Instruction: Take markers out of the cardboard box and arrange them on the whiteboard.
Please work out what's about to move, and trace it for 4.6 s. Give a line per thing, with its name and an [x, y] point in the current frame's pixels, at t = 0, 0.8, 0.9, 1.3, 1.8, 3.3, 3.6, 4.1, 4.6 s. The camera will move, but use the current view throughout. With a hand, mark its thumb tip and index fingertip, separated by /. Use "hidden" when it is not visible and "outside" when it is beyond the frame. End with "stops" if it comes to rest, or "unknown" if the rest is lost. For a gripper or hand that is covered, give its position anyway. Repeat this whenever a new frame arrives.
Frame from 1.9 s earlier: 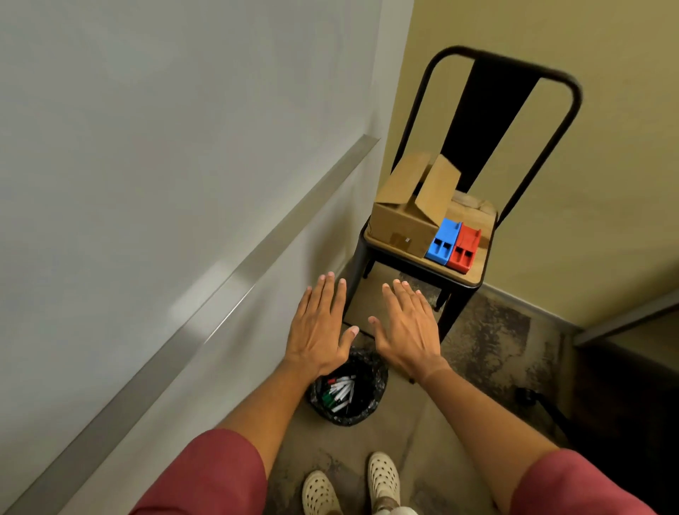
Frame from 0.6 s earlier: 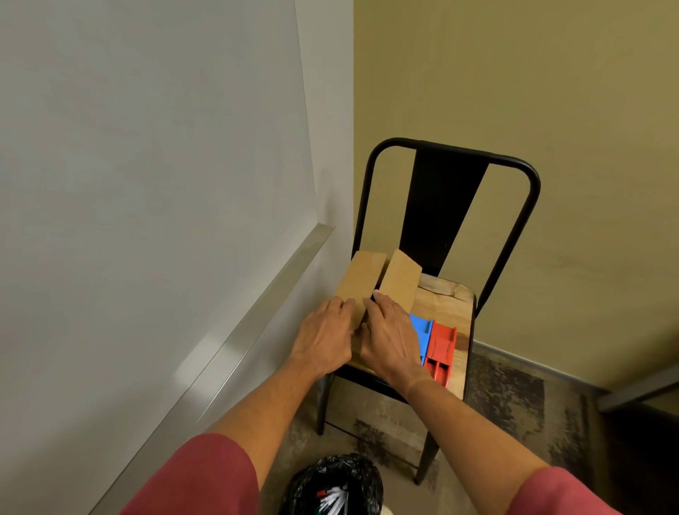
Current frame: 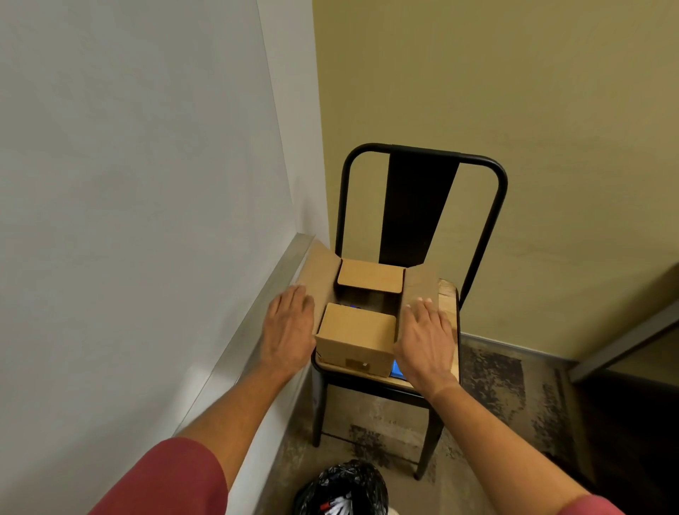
left hand: [308, 325]/[311, 290] [318, 318]/[317, 295] [328, 314]/[330, 291] [357, 308]/[360, 294] [351, 307]/[347, 313] [328, 293]/[330, 293] [306, 291]/[322, 298] [302, 296]/[317, 303] [309, 295]/[322, 302]
right hand: [406, 335]/[407, 312] [397, 318]/[407, 298] [389, 307]/[399, 282] [373, 293]/[371, 272] [390, 261]/[384, 251] [358, 303]/[358, 303] [358, 315]/[362, 317] [351, 320]/[358, 318] [354, 305]/[362, 306]

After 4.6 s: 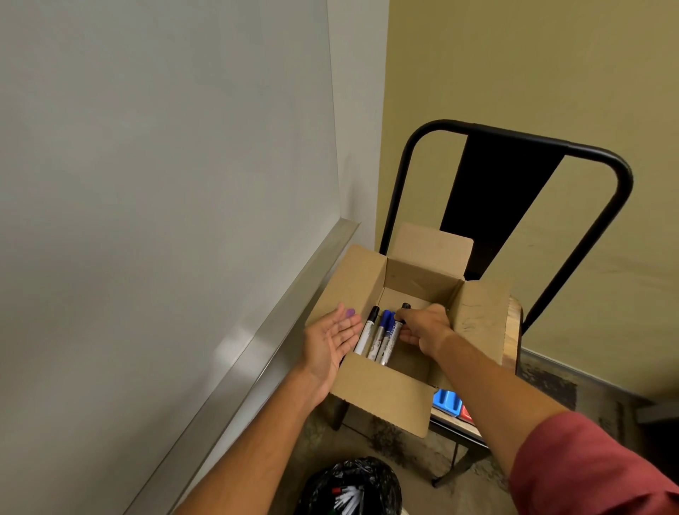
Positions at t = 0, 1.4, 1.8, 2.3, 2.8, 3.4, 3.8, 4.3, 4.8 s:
black-capped white marker: [396, 334] [347, 344] [333, 344] [329, 342] [332, 341] [332, 347] [329, 344] [318, 348] [314, 347]
blue-capped white marker: [385, 339] [385, 339] [385, 339] [386, 338] [379, 318] [346, 337] [340, 338] [327, 347] [322, 348]
left hand: [344, 307]/[359, 312] [377, 343]/[381, 308] [361, 346]/[360, 316] [356, 348]/[356, 318] [359, 343]/[359, 315] [365, 339]/[376, 318] [368, 345]/[371, 318] [351, 355]/[358, 328] [347, 353]/[351, 328]
right hand: [395, 314]/[404, 316] [352, 271]/[360, 294] [395, 319]/[402, 318] [384, 321]/[395, 321] [379, 288]/[381, 292] [335, 307]/[336, 307] [350, 274]/[348, 287] [383, 316]/[391, 313] [378, 317]/[385, 314]

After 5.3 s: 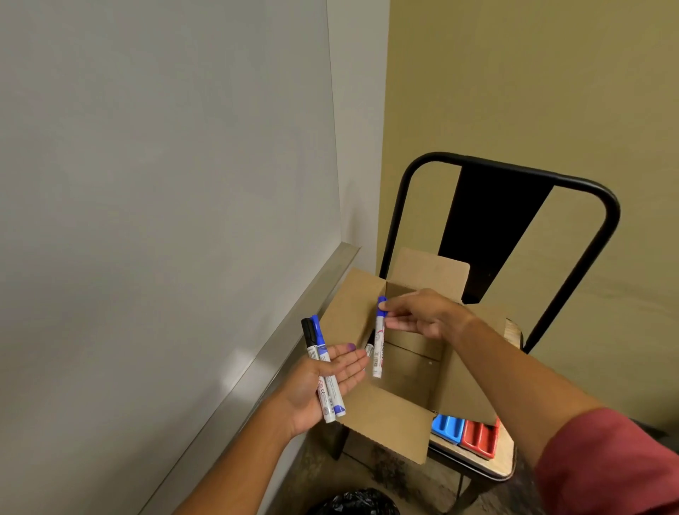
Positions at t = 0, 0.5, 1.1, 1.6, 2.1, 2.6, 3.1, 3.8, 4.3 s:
black-capped white marker: [318, 371] [336, 367] [334, 369] [316, 374] [306, 381] [305, 377] [312, 377] [287, 396] [242, 423]
blue-capped white marker: [329, 365] [347, 368] [346, 367] [328, 368] [318, 373] [317, 373] [321, 378] [290, 407] [231, 449]
blue-capped white marker: [380, 337] [363, 395] [367, 374] [347, 355] [337, 354] [332, 366] [320, 412] outside outside
black-capped white marker: [369, 348] [369, 348] [369, 348] [369, 348] [365, 348] [381, 329] [340, 384] [297, 446] outside
left hand: [351, 364]/[359, 346] [371, 363]/[380, 345] [372, 364]/[381, 346] [351, 365]/[360, 349] [341, 374]/[349, 356] [343, 370]/[349, 353] [350, 372]/[361, 348] [329, 387]/[344, 364] [284, 415]/[305, 386]
right hand: [379, 311]/[380, 310] [351, 334]/[355, 330] [341, 332]/[344, 332] [377, 336]/[383, 336] [369, 336]/[371, 339] [376, 301]/[376, 306] [329, 332]/[337, 331] [309, 349]/[315, 347] [311, 355]/[333, 310]

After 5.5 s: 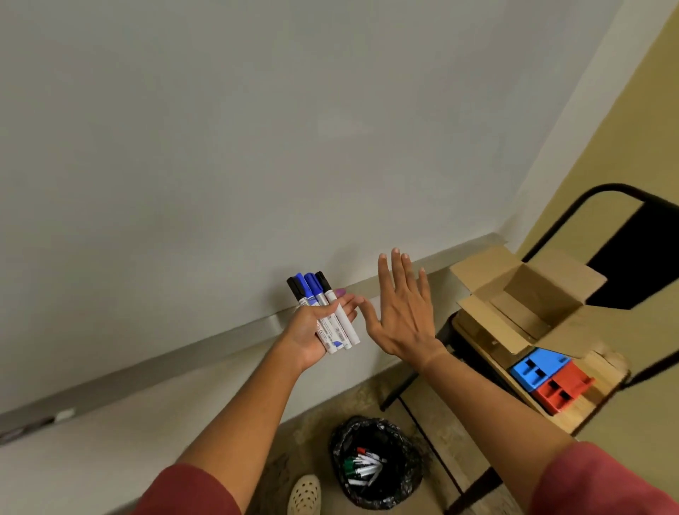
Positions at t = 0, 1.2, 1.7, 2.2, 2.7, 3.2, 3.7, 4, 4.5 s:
black-capped white marker: [311, 315] outside outside outside outside outside outside outside outside
blue-capped white marker: [319, 311] outside outside outside outside outside outside outside outside
blue-capped white marker: [328, 311] outside outside outside outside outside outside outside [5, 436]
black-capped white marker: [338, 308] outside outside outside [0, 424] [13, 426] hidden hidden hidden
left hand: [340, 303]/[348, 293] outside outside outside outside outside outside outside outside
right hand: [359, 295]/[385, 253] outside outside outside outside [8, 427]/[7, 428] outside outside outside

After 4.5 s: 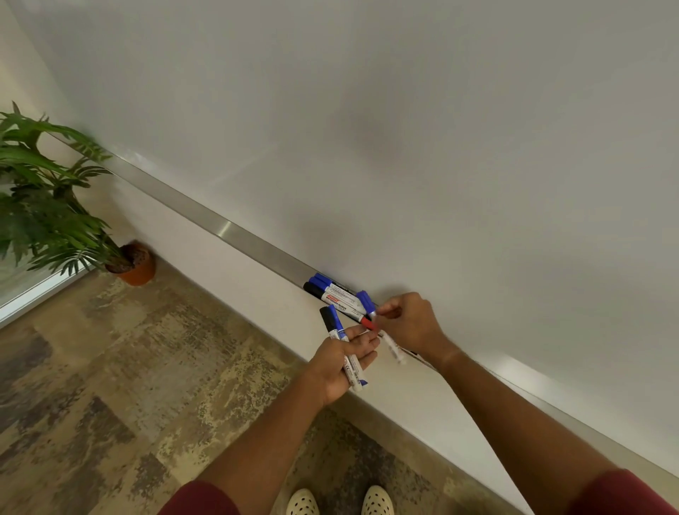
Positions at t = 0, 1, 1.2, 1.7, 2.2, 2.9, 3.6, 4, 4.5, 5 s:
black-capped white marker: [341, 349] [326, 355] [333, 353] [374, 373] [402, 384] [389, 396] [382, 393] [399, 391] [416, 382] [465, 361]
blue-capped white marker: [348, 345] [334, 351] [341, 349] [382, 371] [414, 384] [466, 376] [454, 376] stops
blue-capped white marker: [382, 328] [393, 324] [399, 325] stops
left hand: [371, 344]/[371, 330] [354, 349]/[357, 334] [363, 349]/[366, 335] [406, 374]/[408, 352] [444, 392]/[438, 364] [430, 400]/[424, 374] [422, 398]/[419, 372] [442, 397]/[443, 368] [452, 398]/[456, 378] [448, 388]/[420, 326]
right hand: [377, 318]/[378, 318] [385, 326]/[390, 314] [389, 322]/[386, 318] [377, 362]/[379, 358] [413, 380]/[412, 374] [468, 379]/[469, 377] [459, 372]/[457, 372] [425, 379]/[425, 379] [423, 378]/[422, 381] [469, 361]/[473, 368]

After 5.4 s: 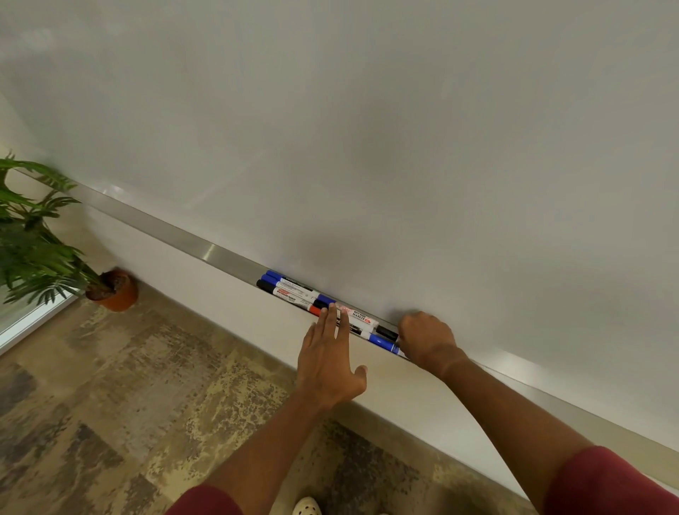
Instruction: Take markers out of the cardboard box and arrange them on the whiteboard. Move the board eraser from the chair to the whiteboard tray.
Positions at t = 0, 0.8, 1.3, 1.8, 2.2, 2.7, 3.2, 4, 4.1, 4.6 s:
left hand: [368, 359]/[342, 302] [366, 354]/[350, 298] [387, 372]/[378, 308] [462, 472]/[467, 384] outside outside outside outside outside outside
right hand: [400, 339]/[405, 333] [393, 336]/[398, 334] [396, 362]/[430, 332] [482, 463]/[557, 440] outside unknown

